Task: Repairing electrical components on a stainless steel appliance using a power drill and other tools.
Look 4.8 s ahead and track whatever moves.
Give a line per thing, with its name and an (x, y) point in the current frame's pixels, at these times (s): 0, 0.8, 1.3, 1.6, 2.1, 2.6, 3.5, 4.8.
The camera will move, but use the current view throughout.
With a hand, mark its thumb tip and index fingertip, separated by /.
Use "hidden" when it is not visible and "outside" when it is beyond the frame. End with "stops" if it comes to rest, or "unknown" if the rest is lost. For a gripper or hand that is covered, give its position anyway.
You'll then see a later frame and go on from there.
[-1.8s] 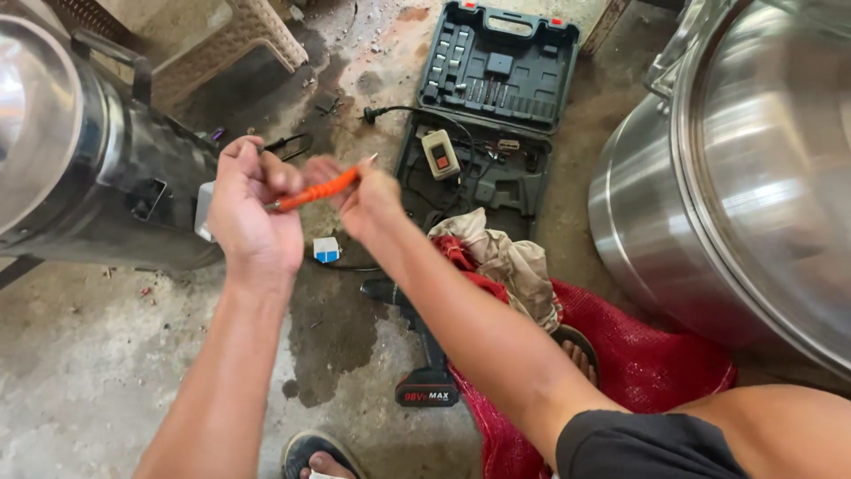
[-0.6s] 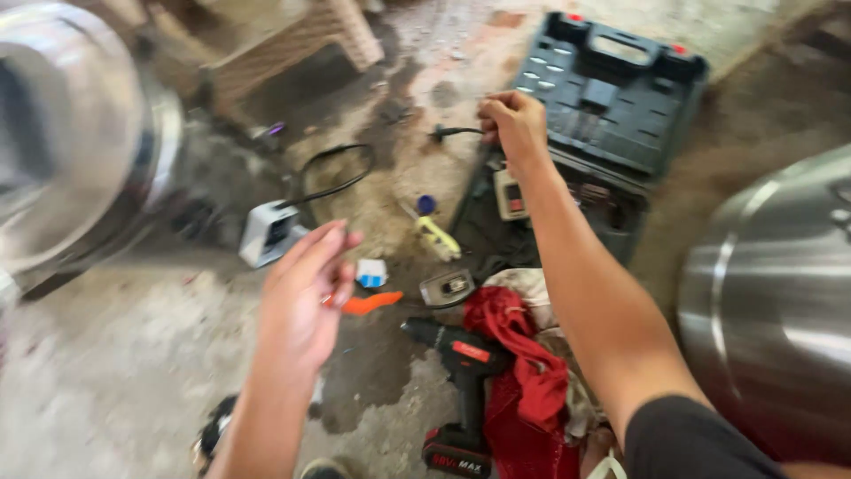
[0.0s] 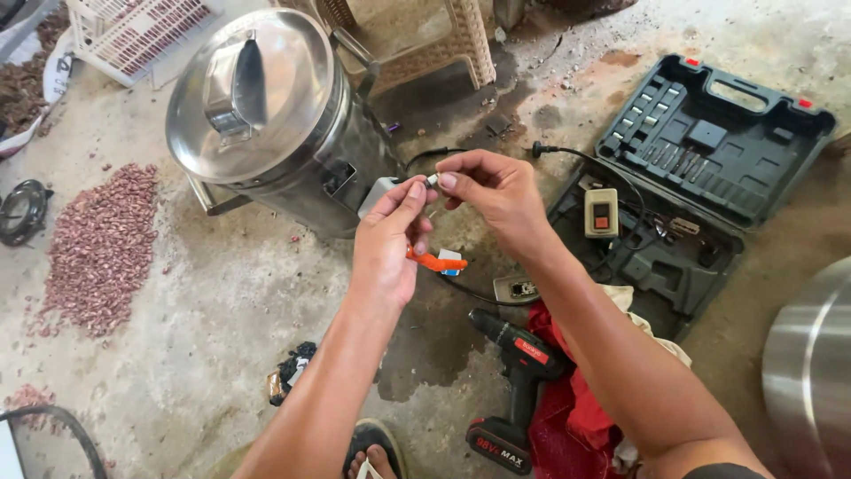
orange flexible drill shaft: (433, 263) hidden hidden hidden (412, 254) (427, 279) (439, 254) (463, 249)
small chrome socket: (433, 180) (420, 178) (421, 179) (423, 178) (424, 175) (616, 149) hidden hidden
small dark screw: (425, 186) (413, 179) (414, 179) (416, 178) (413, 173) (413, 201) (427, 193) (463, 192)
left hand: (416, 186)/(419, 179) (409, 180)/(406, 169) (408, 178)/(410, 171) (414, 179)/(416, 172) (398, 180)/(402, 174) (402, 196)/(408, 197) (415, 193)/(424, 190) (452, 191)/(461, 188)
right hand: (441, 181)/(443, 169) (429, 178)/(420, 178) (427, 180)/(423, 176) (433, 177)/(430, 174) (437, 176)/(437, 168) (616, 152)/(618, 144) (619, 118)/(612, 104) (585, 123)/(592, 122)

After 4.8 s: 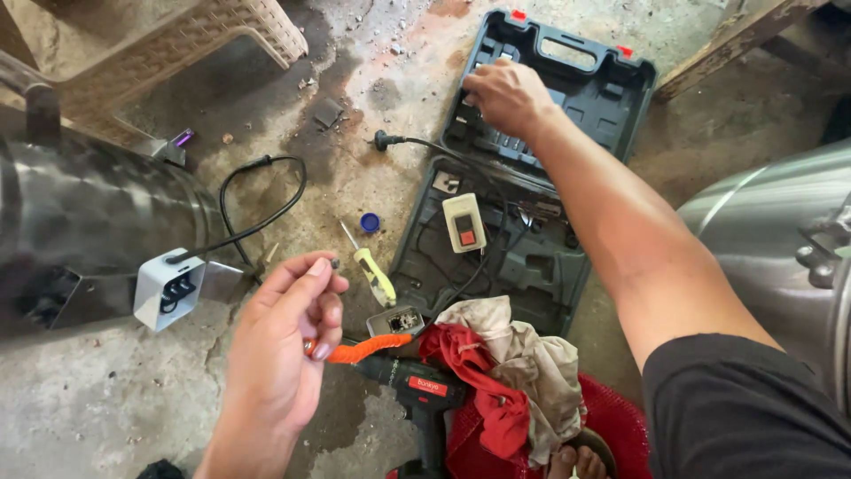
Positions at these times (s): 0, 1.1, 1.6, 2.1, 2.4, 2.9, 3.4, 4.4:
orange flexible drill shaft: (354, 353) (332, 404) (298, 411) (304, 408) (307, 406) (313, 403) (308, 404) (267, 387)
small chrome socket: hidden hidden (274, 326) (263, 334) (271, 328) (273, 266) (238, 279) (170, 274)
small dark screw: (334, 265) (295, 288) (267, 294) (253, 321) (257, 333) (234, 274) (227, 267) (119, 267)
left hand: (317, 270)/(330, 258) (279, 298)/(292, 271) (246, 309)/(255, 278) (244, 326)/(246, 307) (251, 332)/(259, 320) (207, 291)/(222, 261) (208, 291)/(221, 255) (144, 284)/(152, 243)
right hand: (470, 94)/(477, 91) (365, 199)/(364, 176) (287, 337)/(274, 313) (279, 347)/(275, 329) (288, 335)/(284, 312) (297, 254)/(272, 235) (243, 291)/(251, 252) (214, 356)/(205, 298)

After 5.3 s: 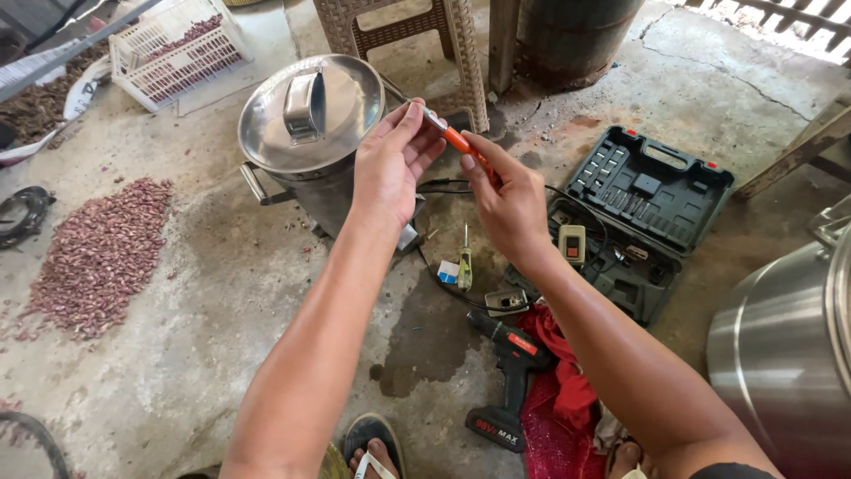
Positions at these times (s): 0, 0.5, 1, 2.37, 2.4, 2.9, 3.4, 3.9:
orange flexible drill shaft: (476, 158) (455, 155) (484, 252) (455, 166) (456, 166) (457, 175) (483, 216) (489, 222)
small chrome socket: (429, 116) (419, 130) (419, 142) (436, 148) (437, 148) (442, 161) (418, 150) (433, 171)
small dark screw: (414, 102) (403, 122) (411, 129) hidden hidden hidden hidden hidden
left hand: (415, 106)/(419, 104) (411, 126)/(416, 122) (420, 142)/(425, 134) (423, 139)/(435, 136) (424, 139)/(437, 138) (432, 147)/(443, 149) (405, 141)/(422, 140) (433, 152)/(454, 157)
right hand: (465, 160)/(460, 135) (460, 168)/(452, 151) (454, 176)/(443, 176) (450, 168)/(447, 173) (451, 169)/(448, 176) (453, 175)/(455, 191) (477, 175)/(459, 174) (480, 175)/(459, 181)

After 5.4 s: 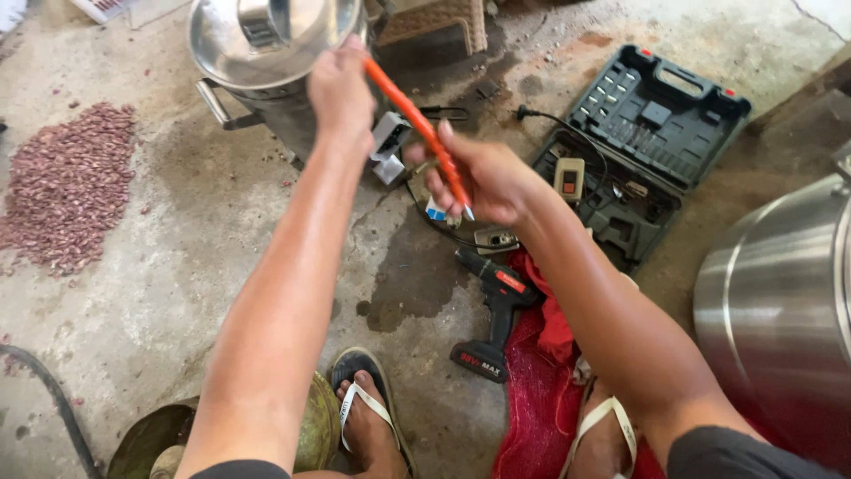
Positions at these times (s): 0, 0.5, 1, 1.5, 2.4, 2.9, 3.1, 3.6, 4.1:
orange flexible drill shaft: (423, 129) (386, 87) (482, 148) (512, 201) (551, 189) (524, 216) (514, 226) (511, 217) (525, 215)
small chrome socket: hidden hidden hidden (422, 79) (453, 91) (462, 95) (462, 97) (454, 92) (461, 90)
left hand: (348, 38)/(366, 55) outside/(320, 6) (447, 39)/(458, 56) (410, 66)/(424, 55) (437, 81)/(450, 79) (451, 81)/(462, 81) (452, 82)/(464, 81) (439, 87)/(451, 80) (443, 80)/(457, 76)
right hand: (443, 126)/(412, 155) (436, 182)/(416, 172) (468, 70)/(453, 71) (471, 107)/(458, 94) (468, 106)/(470, 92) (471, 111)/(465, 110) (472, 110)/(461, 116) (476, 103)/(467, 115) (474, 97)/(463, 105)

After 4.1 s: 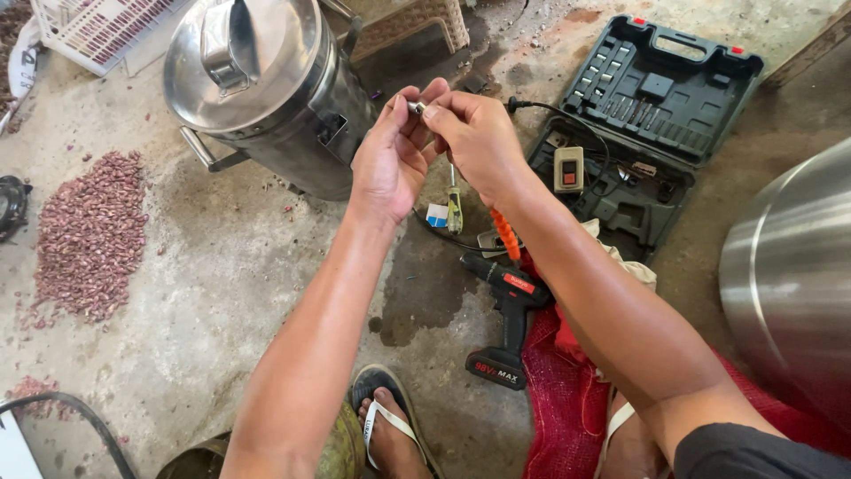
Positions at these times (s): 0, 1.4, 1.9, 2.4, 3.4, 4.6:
orange flexible drill shaft: (503, 226) hidden (444, 127) (529, 192) hidden (630, 209)
small chrome socket: (416, 108) (424, 103) (422, 104) (425, 109) (427, 129) (410, 158)
left hand: (397, 101)/(410, 94) (409, 89)/(425, 82) (398, 97)/(416, 84) (409, 104)/(423, 88) (419, 124)/(428, 118) (399, 149)/(409, 144)
right hand: (430, 113)/(420, 124) (429, 123)/(430, 122) (419, 120)/(438, 98) (429, 122)/(434, 104) (448, 133)/(447, 131) (649, 155)/(669, 138)

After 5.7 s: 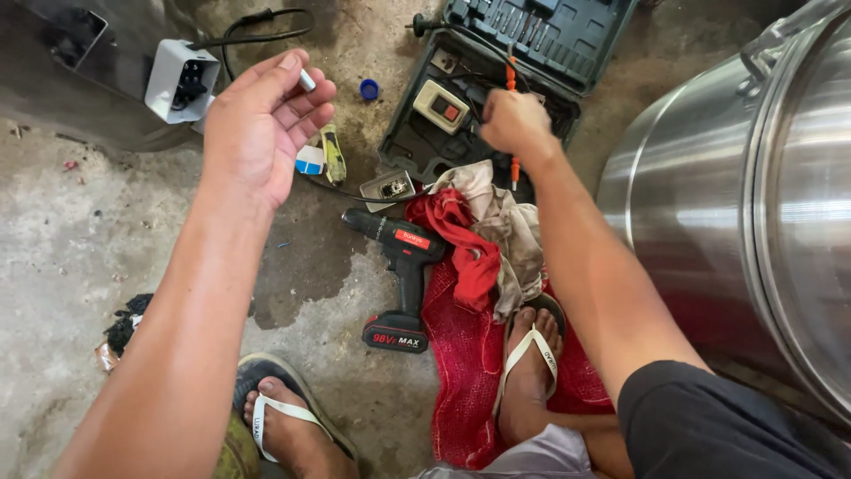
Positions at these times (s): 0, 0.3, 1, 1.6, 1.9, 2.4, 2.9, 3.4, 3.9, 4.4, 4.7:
orange flexible drill shaft: (513, 120) (579, 35) stops
small chrome socket: (306, 81) (308, 77) (291, 72) (330, 67) (361, 66) (375, 66) (361, 63) (350, 67) (359, 63) (376, 51) (371, 55)
off-white rag: (505, 229) (502, 240) (502, 232) (528, 268) (461, 274) (460, 256) stops
beige push-button switch box: (441, 106) (441, 106) (441, 106) (441, 106) (441, 106) (460, 91) outside outside outside stops
black power cord with plug: (472, 36) (472, 36) (472, 36) (472, 36) (472, 36) (472, 36) (472, 36) (472, 36) (468, 21) (415, 45) (419, 27)
left hand: (288, 64)/(300, 58) (289, 57)/(303, 53) (270, 56)/(285, 49) (311, 46)/(325, 40) (346, 47)/(356, 43) (361, 48)/(371, 46) (348, 47)/(358, 44) (337, 54)/(347, 49) (345, 44)/(354, 42) (362, 31)/(369, 30) (357, 36)/(364, 35)
right hand: (489, 139)/(491, 134) (463, 213)/(469, 177) (434, 192)/(420, 178) (454, 198)/(453, 187) (379, 253)/(375, 239) (463, 106)/(479, 70) outside (552, 27)/(576, 5) (437, 77)/(478, 45) (414, 80)/(430, 59) (424, 86)/(465, 68)

